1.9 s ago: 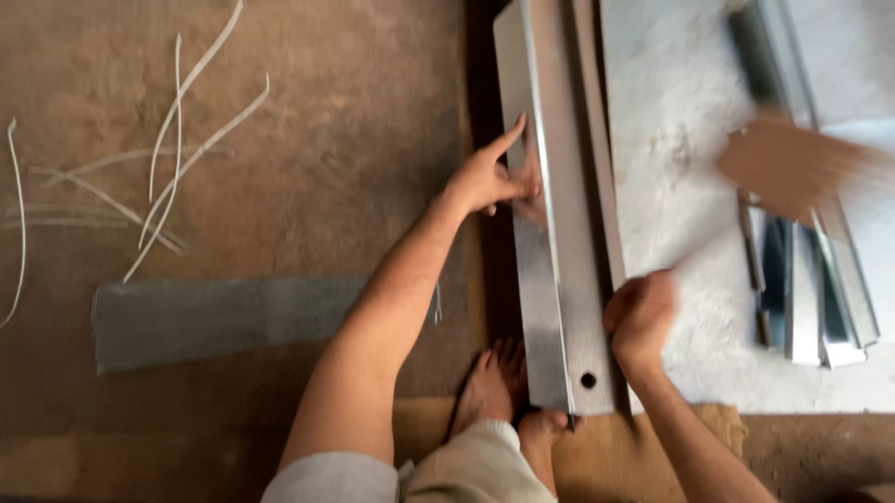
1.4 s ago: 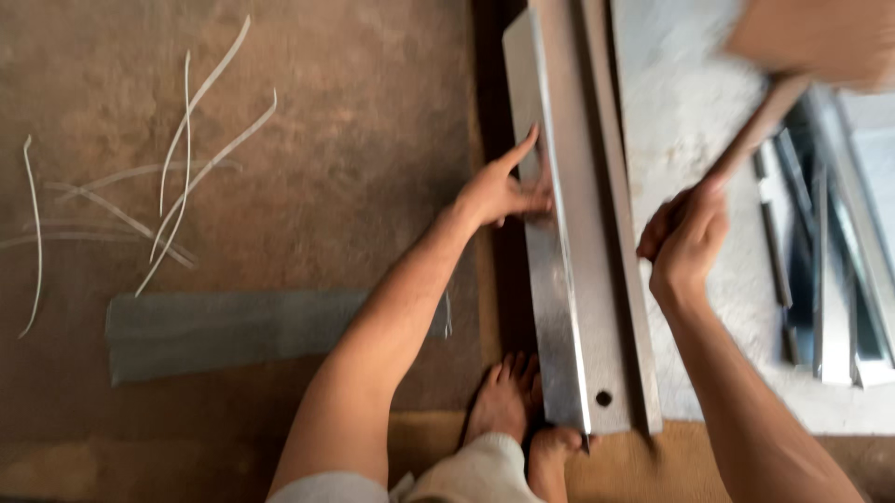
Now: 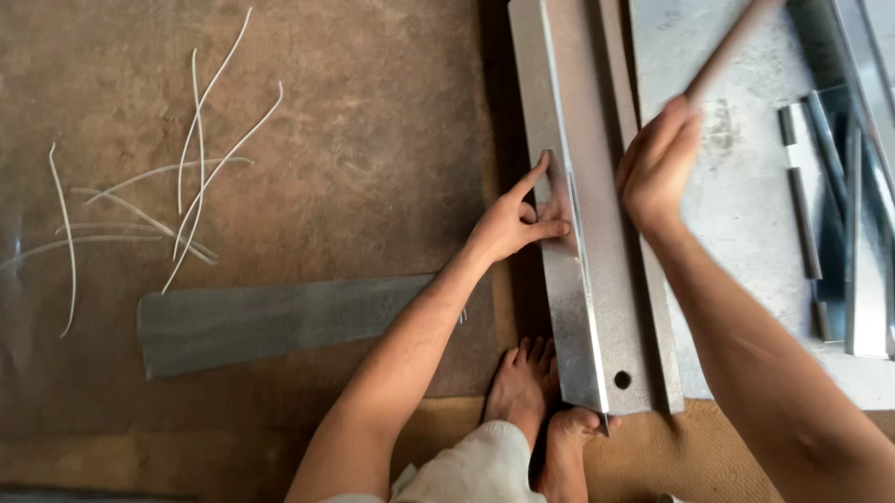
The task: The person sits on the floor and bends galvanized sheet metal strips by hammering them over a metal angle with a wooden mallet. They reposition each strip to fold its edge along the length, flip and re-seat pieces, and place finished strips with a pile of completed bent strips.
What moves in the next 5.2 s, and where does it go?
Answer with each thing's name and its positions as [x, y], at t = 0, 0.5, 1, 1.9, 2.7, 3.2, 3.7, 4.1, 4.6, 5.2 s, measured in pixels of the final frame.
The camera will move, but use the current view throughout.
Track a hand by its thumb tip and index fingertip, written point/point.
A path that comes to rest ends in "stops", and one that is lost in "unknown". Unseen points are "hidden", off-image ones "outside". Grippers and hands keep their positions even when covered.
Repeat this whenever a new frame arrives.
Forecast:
wooden mallet: [727, 49] [733, 145] [657, 231] [653, 417] [641, 383] stops
bent galvanized metal strip: [559, 210] [553, 187] [551, 186] outside stops
galvanized sheet metal strip: [294, 319] [294, 319] [294, 319] [294, 319] [307, 312] [310, 312] [311, 311] [350, 314] [384, 322] [355, 330]
left hand: [567, 227]/[543, 151] [564, 243]/[543, 157] [558, 232]/[532, 150] [538, 278]/[541, 224] [439, 324]/[435, 264] [432, 325]/[428, 263] [437, 326]/[434, 268] [484, 339]/[480, 271] [529, 342]/[532, 267] [504, 340]/[501, 269]
right hand: [672, 100]/[657, 121] [689, 259]/[666, 291] [692, 334]/[670, 353] outside [537, 376]/[536, 368] [466, 308]/[468, 297] [495, 313]/[489, 304] [506, 307]/[512, 290] [551, 303]/[560, 289] [524, 300]/[529, 282]

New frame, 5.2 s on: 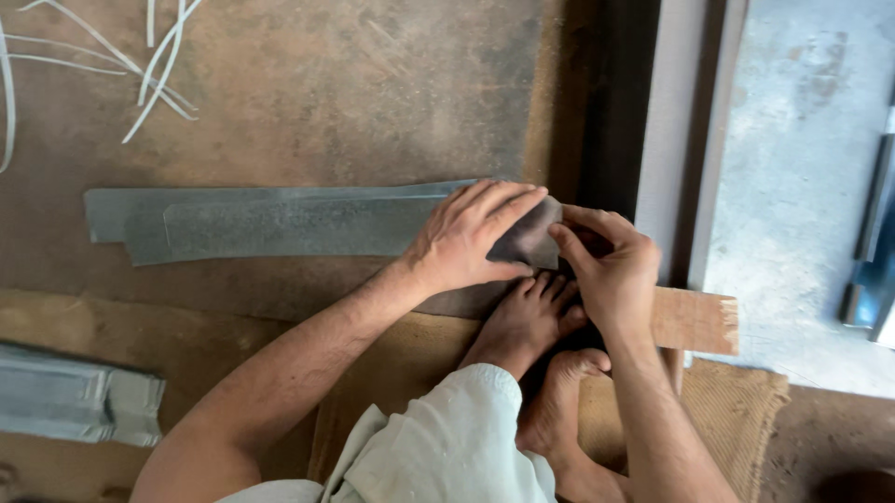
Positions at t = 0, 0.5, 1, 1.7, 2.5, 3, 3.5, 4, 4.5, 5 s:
wooden mallet: [685, 328] [685, 328] [699, 341] [879, 356] [787, 283] [738, 316] [714, 368] [714, 368] [714, 368] [720, 313]
galvanized sheet metal strip: [361, 228] [421, 247] [415, 246] [428, 243] [425, 243] [417, 261] [426, 244] [432, 233] [424, 249] [407, 244]
flat galvanized metal strip: [151, 238] [325, 197] stops
left hand: [522, 270]/[542, 188] [620, 253]/[614, 229] [611, 244]/[618, 227] [613, 244]/[617, 224] [611, 247]/[591, 224] [623, 248]/[619, 206] unknown
right hand: [557, 229]/[566, 211] [647, 281]/[659, 262] [646, 420]/[655, 431] [758, 413]/[730, 416] [733, 352]/[690, 384] [698, 374]/[670, 413] [800, 401]/[763, 369] [633, 262]/[658, 261] [723, 359]/[748, 371] [672, 398]/[677, 403]

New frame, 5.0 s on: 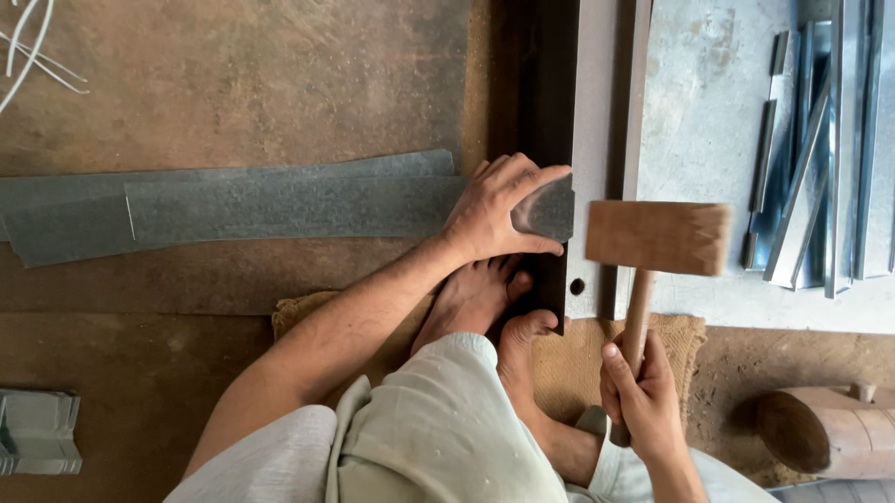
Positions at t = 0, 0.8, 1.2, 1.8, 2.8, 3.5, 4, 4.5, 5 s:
wooden mallet: [647, 263] [636, 254] [820, 362] [646, 259] [716, 267] [660, 300] [665, 294] stops
galvanized sheet metal strip: [350, 207] [346, 209] [351, 208] [358, 206] [363, 205] [361, 206] [526, 44] [524, 116] [553, 110]
left hand: [558, 252]/[566, 166] [557, 249]/[564, 168] [555, 251]/[563, 167] [551, 254]/[565, 169] [549, 255]/[560, 166] [511, 262]/[535, 167] [408, 179]/[422, 81] unknown
right hand: [611, 348]/[616, 352] [644, 339]/[612, 362] [734, 408]/[711, 406] [676, 343]/[639, 367] [663, 319]/[618, 344] [639, 363]/[616, 393] [554, 343]/[572, 316] [553, 318]/[525, 268] [563, 308]/[577, 273]

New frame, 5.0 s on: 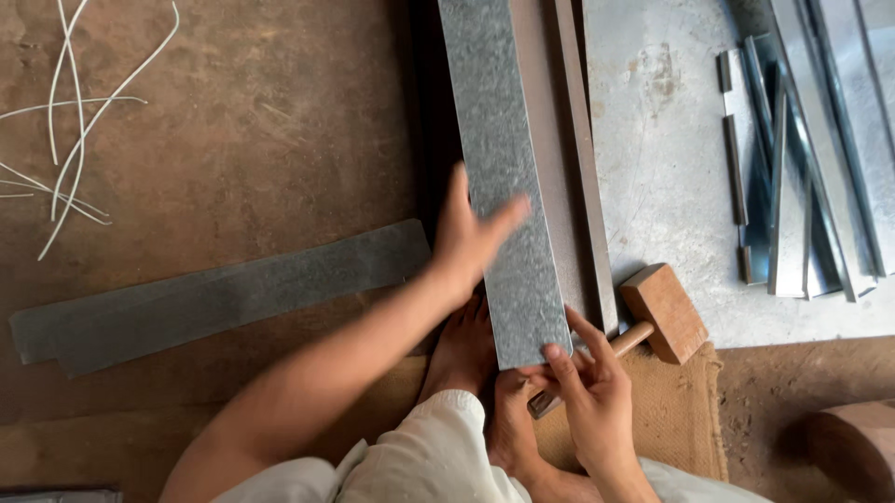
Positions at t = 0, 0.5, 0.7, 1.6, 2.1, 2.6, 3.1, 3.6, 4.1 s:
wooden mallet: [653, 324] [653, 324] [676, 315] [599, 313] [790, 350] [664, 312] [751, 460] [611, 135] outside
galvanized sheet metal strip: [503, 168] [491, 158] [482, 160] [484, 167] [488, 185] [482, 158] [485, 187] [498, 176] [509, 167]
left hand: [528, 193]/[460, 151] [512, 222]/[452, 169] [507, 225]/[450, 175] [504, 224]/[449, 174] [507, 225]/[449, 177] [511, 232]/[450, 181] [503, 241]/[450, 189] unknown
right hand: [549, 354]/[561, 315] [597, 357]/[599, 359] [613, 388]/[618, 387] [640, 401]/[640, 417] [672, 388]/[644, 405] [649, 398]/[628, 433] outside/[841, 473] [589, 262]/[597, 277] outside

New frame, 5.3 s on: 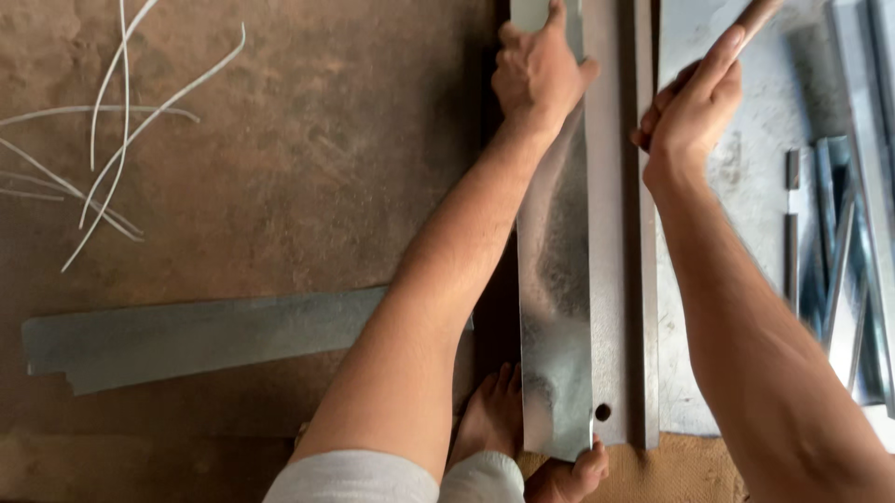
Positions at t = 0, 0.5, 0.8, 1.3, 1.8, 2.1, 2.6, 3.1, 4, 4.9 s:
wooden mallet: [752, 20] [704, 61] [646, 77] [649, 199] [748, 129] [638, 92] [641, 100] [823, 204] [731, 106] [697, 0]
left hand: [591, 65]/outside [562, 109]/[551, 10] [564, 102]/[562, 1] [551, 111]/[549, 18] [550, 110]/[552, 17] [558, 107]/[549, 27] [560, 107]/[549, 23] [566, 125]/[547, 38] [554, 131]/[537, 45] [563, 138]/[548, 42]
right hand: [706, 40]/[667, 91] [695, 116]/[680, 142] [667, 197]/[679, 224] [671, 302]/[675, 323] [683, 224]/[662, 254] [663, 181]/[650, 213] [657, 124]/[637, 163] [693, 263]/[662, 299] [674, 185]/[643, 220] [677, 93]/[637, 153]

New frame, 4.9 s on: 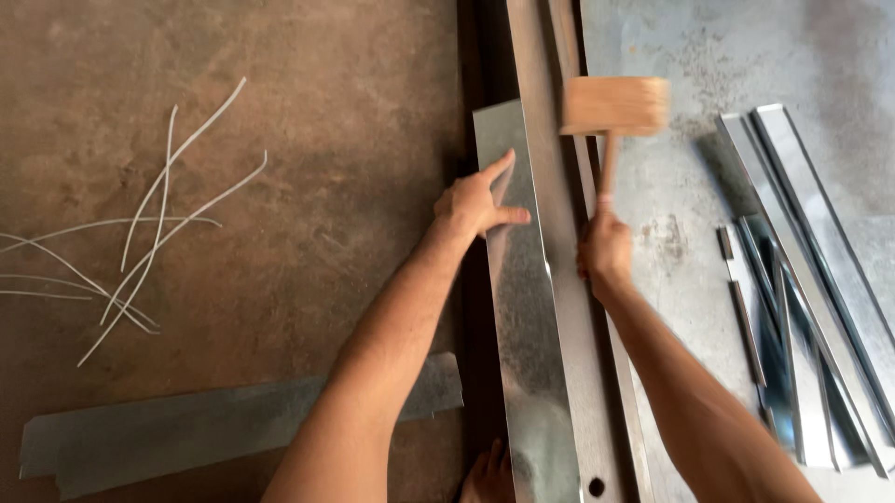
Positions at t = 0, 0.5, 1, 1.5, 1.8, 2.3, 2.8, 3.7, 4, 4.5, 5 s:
wooden mallet: [613, 126] [588, 130] [806, 272] [651, 311] [684, 371] [663, 350] [603, 279] [671, 339] [711, 322] [656, 259] [629, 235]
galvanized sheet metal strip: [524, 307] [527, 304] [522, 283] [521, 301] [522, 298] stops
left hand: [526, 228]/[506, 157] [531, 221]/[508, 150] [531, 292]/[509, 219] [534, 295]/[516, 221] [540, 323]/[524, 245] [540, 328]/[521, 247] stops
right hand: [612, 190]/[590, 237] [610, 197]/[591, 242] [676, 362]/[674, 374] [651, 425]/[655, 433] [663, 481]/[664, 491] [651, 449]/[647, 451] [668, 344]/[644, 383] [657, 412]/[634, 447] [669, 391]/[640, 426] [644, 328]/[616, 362] [616, 302]/[607, 330]

